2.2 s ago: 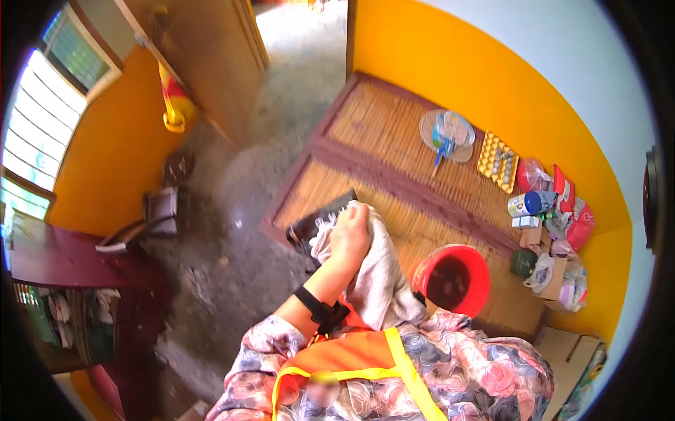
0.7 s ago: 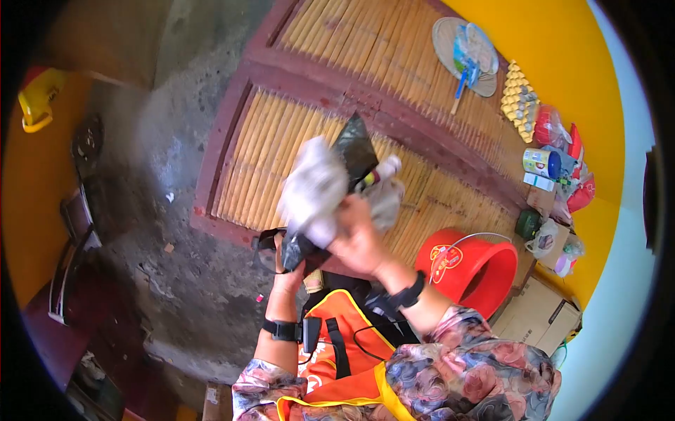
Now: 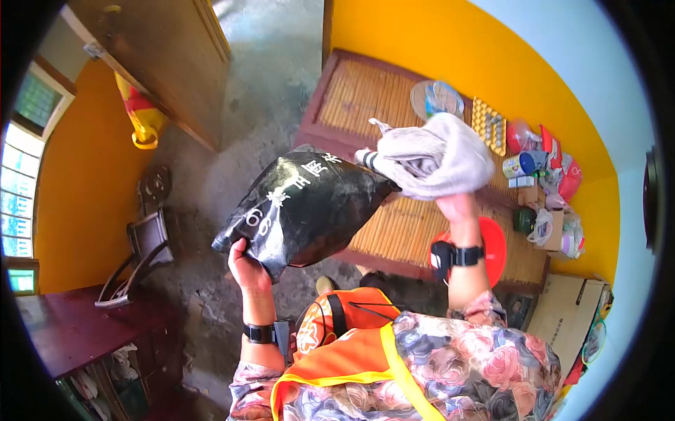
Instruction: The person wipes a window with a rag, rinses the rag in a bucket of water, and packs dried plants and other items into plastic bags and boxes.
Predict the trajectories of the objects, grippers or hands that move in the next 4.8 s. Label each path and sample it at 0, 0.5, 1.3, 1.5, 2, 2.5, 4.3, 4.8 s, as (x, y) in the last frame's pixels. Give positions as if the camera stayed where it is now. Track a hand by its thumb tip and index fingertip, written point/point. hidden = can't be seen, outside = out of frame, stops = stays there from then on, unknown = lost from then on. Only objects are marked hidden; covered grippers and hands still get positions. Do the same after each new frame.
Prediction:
black tote bag with white print: (304, 208) (292, 207) (355, 252) (382, 279) (373, 310) (424, 338) (361, 232) (396, 276)
light grey rag: (432, 158) (376, 215) (448, 220) (451, 186) (446, 186) (423, 275) (443, 252) (450, 295)
left hand: (242, 241)/(251, 223) (324, 256)/(328, 230) (321, 306)/(314, 275) (345, 319)/(343, 298) (339, 349)/(341, 345) (417, 369)/(420, 361) (373, 269)/(389, 251) (339, 315)/(378, 308)
right hand: (451, 166)/(437, 147) (387, 213)/(392, 186) (447, 191)/(427, 192) (436, 193)/(422, 187) (450, 137)/(443, 146) (397, 273)/(390, 276) (436, 265)/(449, 224) (430, 298)/(415, 286)

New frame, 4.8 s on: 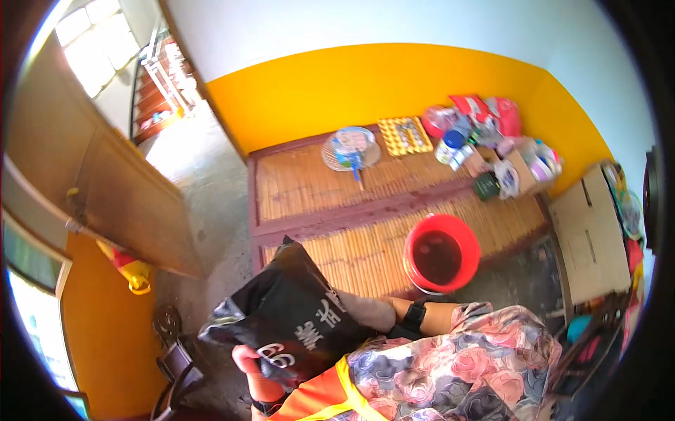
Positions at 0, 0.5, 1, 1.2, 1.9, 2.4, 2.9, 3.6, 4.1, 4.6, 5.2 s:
black tote bag with white print: (287, 314) (347, 271) (459, 265) (509, 271) (562, 263) (570, 213) (554, 214) (523, 153) (508, 171) (521, 157) (621, 169)
light grey rag: (365, 310) (424, 313) (503, 314) (531, 310) (553, 318) (577, 274) (587, 255) (584, 219) (584, 208) (592, 218) (603, 251)
left hand: (249, 349)/(271, 338) (267, 301)/(253, 274) (401, 259)/(385, 228) (494, 236)/(492, 248) (569, 202)/(569, 205) (587, 246)/(584, 245) (558, 197)/(554, 191) (525, 130)/(523, 128) (511, 151)/(503, 154) (529, 138)/(528, 133) (631, 144)/(631, 142)
right hand: (339, 320)/(327, 316) (412, 316)/(413, 309) (501, 300)/(495, 295) (532, 299)/(526, 295) (561, 309)/(556, 307) (572, 274)/(574, 268) (589, 249)/(585, 246) (589, 210)/(584, 210) (589, 202)/(582, 202) (597, 214)/(590, 212) (607, 252)/(604, 247)

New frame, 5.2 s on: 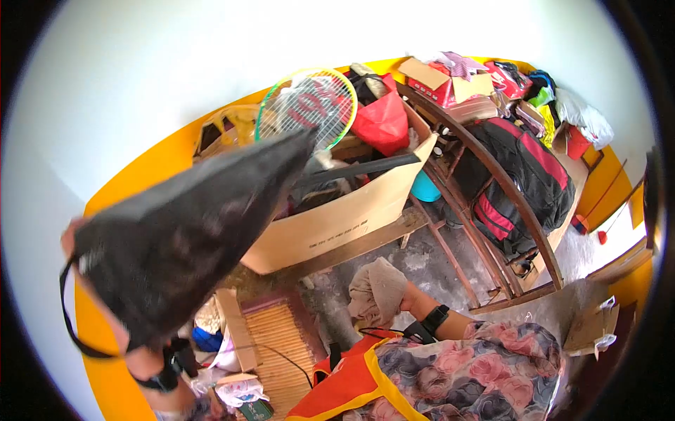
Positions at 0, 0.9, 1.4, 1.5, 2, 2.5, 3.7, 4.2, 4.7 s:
black tote bag with white print: (185, 242) (385, 155) (395, 152) (390, 149) (490, 147) hidden hidden hidden hidden
light grey rag: (377, 292) (451, 298) (452, 304) (454, 307) (509, 343) (529, 348) (566, 410) hidden hidden
left hand: (93, 232)/(91, 218) (386, 129)/(383, 127) (394, 141)/(393, 136) (393, 138)/(392, 138) (507, 132)/(509, 121) (550, 369)/(554, 372) unknown
right hand: (379, 274)/(366, 278) (477, 264)/(465, 258) (478, 269)/(470, 262) (486, 273)/(478, 266) (538, 325)/(543, 324) (565, 354)/(568, 352) unknown

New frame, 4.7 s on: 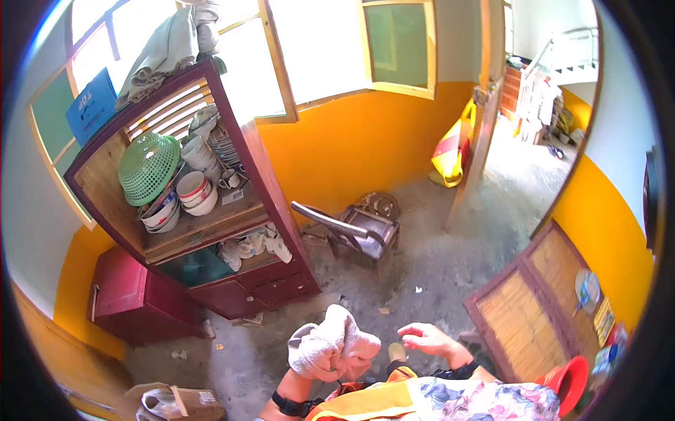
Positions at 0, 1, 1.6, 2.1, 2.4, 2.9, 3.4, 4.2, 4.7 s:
light grey rag: (332, 345) outside outside hidden hidden hidden hidden hidden hidden
left hand: (343, 361)/(336, 354) outside unknown
right hand: (405, 341)/(400, 335) (278, 388)/(276, 387) outside unknown

